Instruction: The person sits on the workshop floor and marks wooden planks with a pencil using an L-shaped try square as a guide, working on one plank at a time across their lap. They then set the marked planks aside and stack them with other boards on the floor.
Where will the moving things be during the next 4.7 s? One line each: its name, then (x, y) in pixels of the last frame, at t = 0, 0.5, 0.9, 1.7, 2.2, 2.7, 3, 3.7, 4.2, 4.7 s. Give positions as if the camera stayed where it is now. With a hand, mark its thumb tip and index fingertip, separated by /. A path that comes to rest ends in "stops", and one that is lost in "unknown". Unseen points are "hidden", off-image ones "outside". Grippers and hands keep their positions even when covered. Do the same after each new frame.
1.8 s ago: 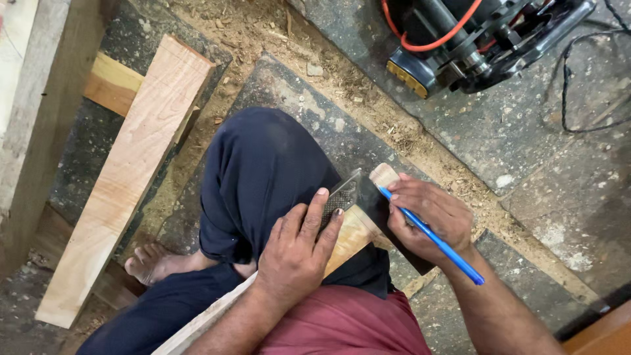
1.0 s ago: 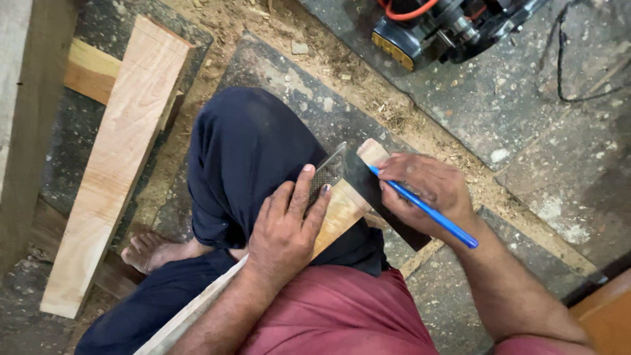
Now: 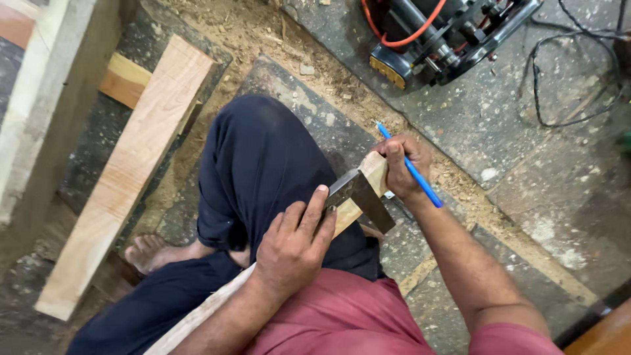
blue pen: (410, 166) (387, 147) (436, 185) (419, 199) (416, 199) (443, 209) (413, 228) (451, 235) (395, 249) (407, 275)
metal try square: (363, 191) (354, 163) (359, 173) (360, 165) (362, 165) (366, 171) (364, 170) (434, 136) (349, 166) (333, 219)
long pinkish pale plank: (237, 288) (243, 251) (231, 285) (240, 263) (239, 267) (241, 276) (237, 282) (224, 297) (194, 321) (204, 304)
left hand: (327, 227)/(330, 208) (324, 195)/(325, 182) (327, 207)/(325, 188) (325, 206)/(330, 183) (324, 204)/(332, 182) (323, 203)/(332, 181) (329, 200)/(328, 181) (323, 250)/(314, 213) (301, 243)/(291, 233) (302, 244)/(299, 231)
right hand: (391, 146)/(383, 153) (366, 121)/(359, 129) (401, 163)/(397, 150) (381, 173)/(389, 167) (381, 174)/(387, 168) (412, 202)/(412, 193) (386, 218)/(402, 204) (418, 210)/(438, 210) (367, 229)/(384, 224) (379, 239)/(380, 231)

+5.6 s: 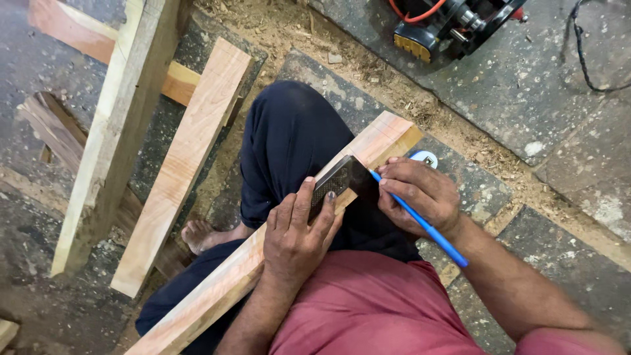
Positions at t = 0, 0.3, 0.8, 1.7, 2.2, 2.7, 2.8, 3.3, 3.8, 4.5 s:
blue pen: (419, 219) (418, 219) (414, 218) (446, 195) (471, 172) (459, 195) (453, 197) (452, 192) (450, 190) (451, 184)
metal try square: (361, 177) (360, 176) (360, 176) (361, 184) (381, 168) (393, 155) stops
long pinkish pale plank: (254, 256) (253, 255) (253, 253) (253, 255) (264, 249) (273, 239) (272, 235) (274, 234) (271, 237) (268, 239)
left hand: (337, 214)/(329, 195) (337, 214)/(329, 195) (337, 214)/(329, 195) (336, 214)/(326, 198) (347, 200)/(348, 179) (355, 197)/(359, 173) (355, 197)/(357, 174) (353, 198)/(352, 177) (353, 198)/(353, 176) (354, 194)/(355, 168)
right hand: (383, 183)/(385, 182) (383, 184)/(383, 181) (380, 181)/(383, 180) (415, 164)/(421, 160) (440, 140)/(437, 127) (415, 165)/(421, 162) (412, 166)/(418, 163) (407, 163)/(412, 160) (407, 162)/(410, 160) (414, 161)/(421, 155)

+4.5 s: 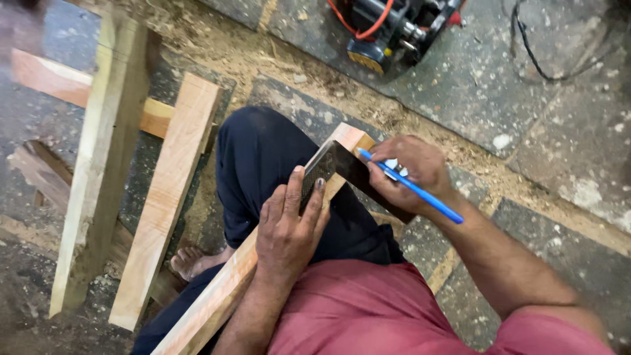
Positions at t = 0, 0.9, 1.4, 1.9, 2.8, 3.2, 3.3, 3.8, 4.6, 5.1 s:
blue pen: (411, 186) (507, 166) (494, 148) (450, 149) (295, 161) (280, 163) (255, 148) (137, 3) (125, 6) (325, 75)
metal try square: (350, 166) (521, 81) (502, 102) (493, 94) stops
long pinkish pale plank: (246, 258) (245, 290) (237, 298) (209, 310) (111, 229) stops
dark brown plank with pale edge: (110, 163) (110, 163) (110, 163) (110, 163) (110, 163) (110, 163) (110, 163) (124, 159) (100, 184) (210, 218)
left hand: (324, 206)/(320, 181) (348, 220)/(333, 183) (232, 281)/(221, 270) (227, 294)/(209, 283) (138, 204)/(111, 202) (146, 205)/(120, 200) (135, 206)/(110, 202) (111, 230)/(75, 226) (76, 262)/(55, 264) (132, 303)/(100, 312)
right hand: (375, 168)/(380, 161) (491, 136)/(518, 137) (469, 116)/(502, 112) (432, 111)/(436, 108) (275, 146)/(267, 141) (257, 145)/(247, 140) (225, 130)/(215, 122) (102, 18)/(109, 8) (72, 5)/outside (276, 82)/(251, 34)

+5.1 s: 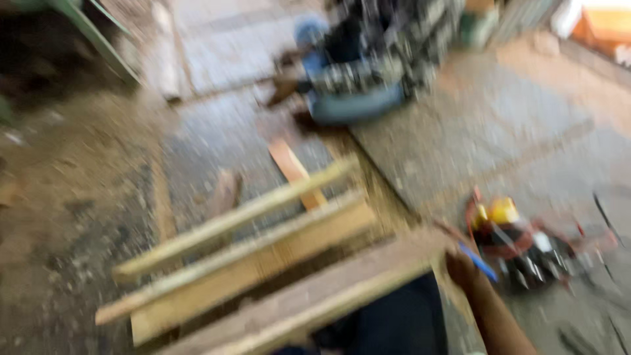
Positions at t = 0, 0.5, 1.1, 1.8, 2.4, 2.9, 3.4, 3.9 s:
blue pen: (477, 261) (485, 249) (510, 300) (493, 342) (484, 297) (350, 182) (346, 193) (340, 205)
dark brown plank with pale edge: (301, 304) (298, 317) (293, 338) outside (311, 318) (261, 217) (260, 234) (254, 237)
yellowish plank with angled end: (237, 219) (237, 219) (237, 219) (237, 219) (237, 219) (237, 219) (237, 219) (253, 216)
right hand: (447, 245)/(434, 216) (457, 240)/(469, 205) (468, 284)/(462, 264) (469, 320)/(484, 295) (457, 271)/(463, 258) (333, 170)/(346, 163) (335, 186)/(342, 182) (327, 204)/(327, 184)

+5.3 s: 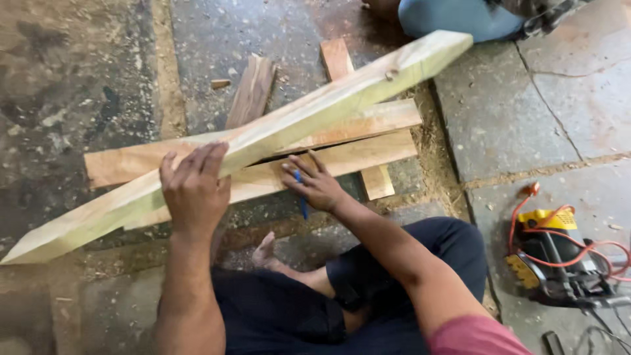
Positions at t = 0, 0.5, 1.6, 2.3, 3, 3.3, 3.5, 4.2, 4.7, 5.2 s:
blue pen: (300, 192) (564, 291) outside outside outside outside outside outside outside (495, 349)
metal try square: outside outside outside (540, 306) (470, 299) stops
yellowish plank with angled end: (242, 148) (307, 265) (367, 325) (353, 346) (339, 315) (338, 310) (339, 310) (332, 317) stops
shorter flat tan plank: (276, 177) (268, 165) stops
left hand: (223, 172)/(222, 144) (261, 288)/(271, 264) outside/(414, 336) (453, 285)/(456, 261) (413, 323)/(431, 278) stops
right hand: (288, 188)/(273, 174) (565, 259)/(576, 238) outside outside/(559, 353) outside/(468, 337) outside/(464, 336) outside/(467, 337) (483, 337)/(484, 327) (476, 332)/(480, 324) (475, 332)/(475, 321)

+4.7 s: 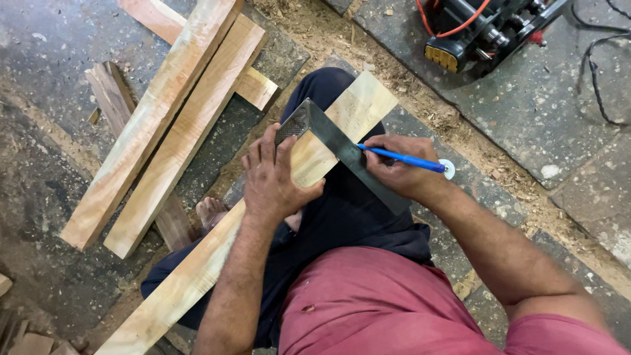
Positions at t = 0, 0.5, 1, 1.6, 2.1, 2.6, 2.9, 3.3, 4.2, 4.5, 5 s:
blue pen: (402, 158) (396, 156) (424, 144) (408, 146) (405, 148) (349, 73) (375, 114) (422, 120) (423, 115) (415, 115) (391, 76)
metal try square: (329, 132) (329, 132) (334, 131) (333, 129) (333, 127) (335, 128) (334, 128) (334, 128) (351, 115) (352, 113) (357, 112)
yellowish plank with angled end: (235, 225) (234, 226) (242, 215) (244, 212) (244, 212) (235, 224) (236, 222) (239, 216) (255, 201) (255, 201) (252, 209)
left hand: (318, 183)/(292, 136) (319, 183)/(293, 137) (327, 177)/(298, 129) (326, 179)/(297, 132) (327, 178)/(300, 132) (327, 174)/(300, 131) (327, 176)/(300, 132) (325, 176)/(299, 130) (338, 158)/(315, 112) (340, 159)/(316, 112) (345, 157)/(323, 111)
right hand: (367, 154)/(367, 145) (368, 155)/(365, 145) (383, 147)/(384, 138) (373, 149)/(371, 139) (373, 151)/(372, 141) (337, 110)/(337, 107) (345, 121)/(340, 109) (389, 134)/(386, 124) (388, 127)/(388, 118) (387, 129)/(386, 119) (369, 103)/(366, 93)

